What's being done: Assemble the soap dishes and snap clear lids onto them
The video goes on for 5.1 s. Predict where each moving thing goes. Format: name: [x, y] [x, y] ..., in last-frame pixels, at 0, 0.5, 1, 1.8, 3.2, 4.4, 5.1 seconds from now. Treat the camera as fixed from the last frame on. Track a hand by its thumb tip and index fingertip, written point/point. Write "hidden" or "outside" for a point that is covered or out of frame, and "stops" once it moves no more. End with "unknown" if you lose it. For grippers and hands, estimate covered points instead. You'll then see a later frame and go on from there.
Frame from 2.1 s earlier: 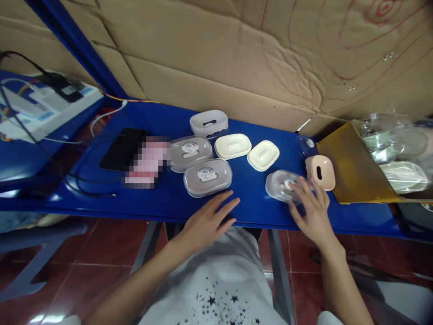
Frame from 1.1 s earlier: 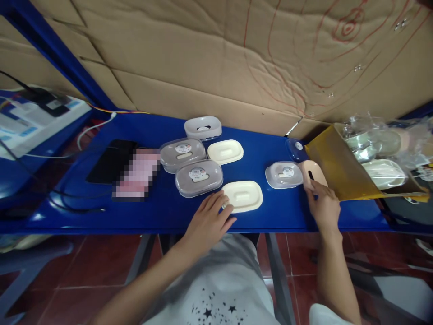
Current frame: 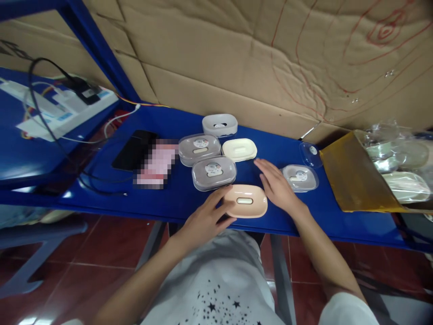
peach slotted soap dish insert: [246, 200] [243, 208] [245, 206] [247, 204] [244, 207] [243, 211] [266, 213]
cream soap dish base: [239, 149] [252, 184] [246, 200] [266, 181] [262, 174] stops
clear lid with sticker: [311, 153] [311, 153] [311, 153] [311, 153] [308, 150] [244, 207] [269, 211]
left hand: [233, 216]/[237, 206] [234, 219]/[233, 189] [235, 219]/[238, 199] [234, 220]/[237, 208] [233, 223]/[233, 215] [234, 226]/[242, 196] [241, 222]/[250, 199]
right hand: [261, 179]/[251, 164] [268, 200]/[257, 195] [254, 221]/[245, 211] [272, 198]/[267, 191] [299, 157]/[310, 148] [251, 227]/[239, 212] [272, 230]/[267, 213]

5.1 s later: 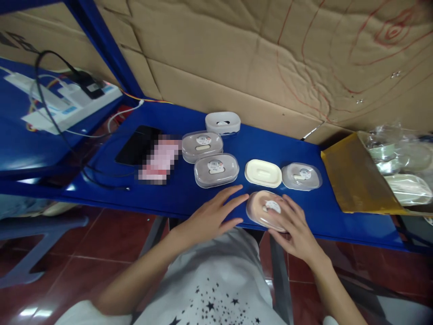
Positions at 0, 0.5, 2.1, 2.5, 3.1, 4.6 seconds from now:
peach slotted soap dish insert: [267, 211] [306, 194] stops
white slotted soap dish insert: [223, 122] [223, 122] [261, 190] [263, 184] [268, 186] [262, 165]
cream soap dish base: [263, 172] [254, 197] stops
clear lid with sticker: [269, 209] [309, 191] [309, 191] [309, 191] [309, 191] [304, 189]
clear lid with sticker: hidden hidden [230, 132] [233, 132] [269, 182] [262, 162]
left hand: [241, 219]/[251, 197] [244, 211]/[253, 207] [242, 188]/[247, 176] [233, 144]/[240, 125] [258, 193]/[275, 174] [260, 181]/[265, 154]
right hand: [272, 228]/[268, 211] [278, 186]/[269, 166] [262, 208]/[253, 196] [261, 199]/[254, 189] [271, 202]/[280, 182] [301, 204]/[312, 185]

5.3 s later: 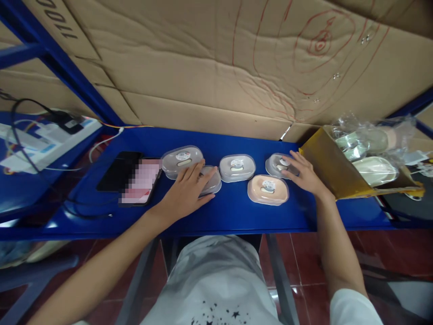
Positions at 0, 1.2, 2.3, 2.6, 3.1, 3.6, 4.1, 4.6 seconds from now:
peach slotted soap dish insert: [268, 191] [268, 191] [268, 191] [268, 191] [268, 191] [268, 181] [285, 159] [282, 157]
white slotted soap dish insert: [237, 168] [237, 168] [251, 162] [249, 145] [252, 146] stops
grey slotted soap dish insert: [206, 181] [206, 181] [206, 181] [206, 181] [206, 181] [217, 169] [226, 150] [226, 150]
clear lid with sticker: [282, 163] [291, 154] [291, 154] [291, 154] [291, 154] [291, 154] hidden hidden
clear lid with sticker: [268, 188] [265, 191] [300, 156] stops
clear lid with sticker: [237, 164] [243, 161] [245, 144] hidden hidden hidden hidden hidden
clear lid with sticker: [204, 178] [219, 145] stops
clear lid with sticker: [183, 157] [183, 157] [183, 157] [183, 157] [183, 157] [183, 157] [186, 158] [190, 148]
left hand: [211, 192]/[215, 170] [248, 167]/[248, 154] [248, 167]/[248, 166] [245, 156]/[249, 154] [207, 172]/[208, 167] [218, 180]/[220, 172] [198, 166]/[196, 144] [198, 158]/[197, 144]
right hand: [284, 170]/[283, 158] [265, 205]/[256, 176] [269, 173]/[272, 167] [283, 162]/[279, 159] [269, 184]/[264, 178] [265, 196]/[261, 184] [278, 181]/[271, 170] [247, 178]/[239, 173]

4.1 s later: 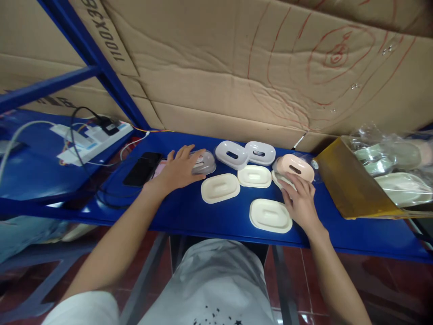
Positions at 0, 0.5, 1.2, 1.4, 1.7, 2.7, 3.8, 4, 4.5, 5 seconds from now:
grey slotted soap dish insert: [231, 154] [231, 154] [231, 154] [231, 154] [231, 154] [224, 161] [196, 199] [197, 201] [200, 200] [207, 202]
grey slotted soap dish insert: [202, 164] [202, 164] [210, 149] [211, 140] [222, 143] [216, 148] stops
cream soap dish base: [271, 216] [271, 216] [267, 215] [268, 213] [272, 178] [256, 162] stops
cream soap dish base: [221, 188] [221, 188] [221, 188] [221, 188] [221, 188] [204, 190] [181, 211] hidden hidden hidden
clear lid with sticker: [199, 161] [203, 152] [190, 146] [185, 147] stops
left hand: [209, 169]/[209, 149] [210, 162]/[209, 149] [207, 155]/[209, 152] [212, 150]/[216, 147] [217, 154]/[223, 143] [212, 214]/[212, 185] [209, 218]/[215, 201] [209, 218]/[215, 201] [210, 218]/[215, 201] [210, 222]/[214, 203]
right hand: [287, 190]/[280, 179] [255, 185]/[247, 179] [258, 226]/[256, 206] [266, 230]/[259, 215] [266, 192]/[261, 184] [242, 180]/[234, 174] [218, 219]/[207, 195] [218, 217]/[206, 198] [218, 222]/[207, 205] [194, 159]/[181, 140]

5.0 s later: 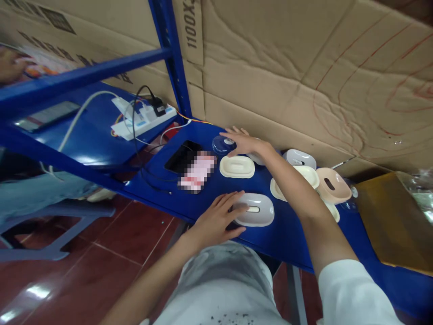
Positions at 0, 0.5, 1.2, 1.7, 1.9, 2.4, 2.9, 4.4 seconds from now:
peach slotted soap dish insert: [333, 185] [333, 185] [333, 185] [333, 185] [333, 185] [333, 185] [330, 183] [268, 228]
grey slotted soap dish insert: [253, 209] [253, 210] [253, 212] [254, 214] [252, 213] [252, 206] [249, 188] [249, 188]
cream soap dish base: [278, 189] [278, 189] [278, 189] [278, 189] [278, 189] [285, 190] [283, 214] hidden
clear lid with sticker: [225, 144] [227, 139] [254, 210] [254, 211] [254, 211] [253, 204] [250, 185] [250, 185]
left hand: [242, 227]/[250, 208] [241, 226]/[250, 207] [241, 228]/[243, 191] [241, 229]/[246, 194] [242, 228]/[248, 197] [240, 220]/[246, 200] [263, 231]/[277, 220] [253, 239]/[262, 226]
right hand: [229, 157]/[220, 135] [230, 150]/[225, 131] [261, 231]/[258, 205] [261, 232]/[256, 208] [260, 232]/[256, 207] [284, 212]/[284, 191] [321, 200]/[323, 187] [344, 219]/[342, 201]

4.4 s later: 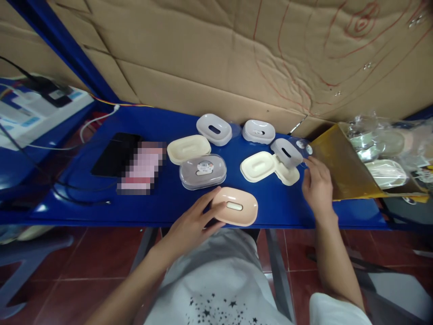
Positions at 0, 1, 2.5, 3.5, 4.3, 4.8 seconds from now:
peach slotted soap dish insert: [235, 206] [234, 206] [246, 186] [245, 173] stops
light grey slotted soap dish insert: [286, 152] [286, 152] [286, 152] [248, 205] [228, 206] [229, 210]
cream soap dish base: [287, 172] [287, 172] [288, 183] [219, 210] hidden hidden
clear lid with sticker: hidden [299, 148] [299, 148] [299, 148] [296, 148] [296, 182]
clear lid with sticker: [306, 151] [278, 198] [246, 184] [245, 169] stops
left hand: [222, 220]/[228, 205] [223, 222]/[223, 193] [238, 201]/[238, 190] [213, 225]/[213, 202] [216, 224]/[220, 209] [216, 228]/[217, 198]
right hand: [302, 176]/[298, 161] [278, 217]/[285, 195] [288, 198]/[289, 191] [263, 227]/[259, 218] [293, 165]/[293, 154] [292, 198]/[296, 180]

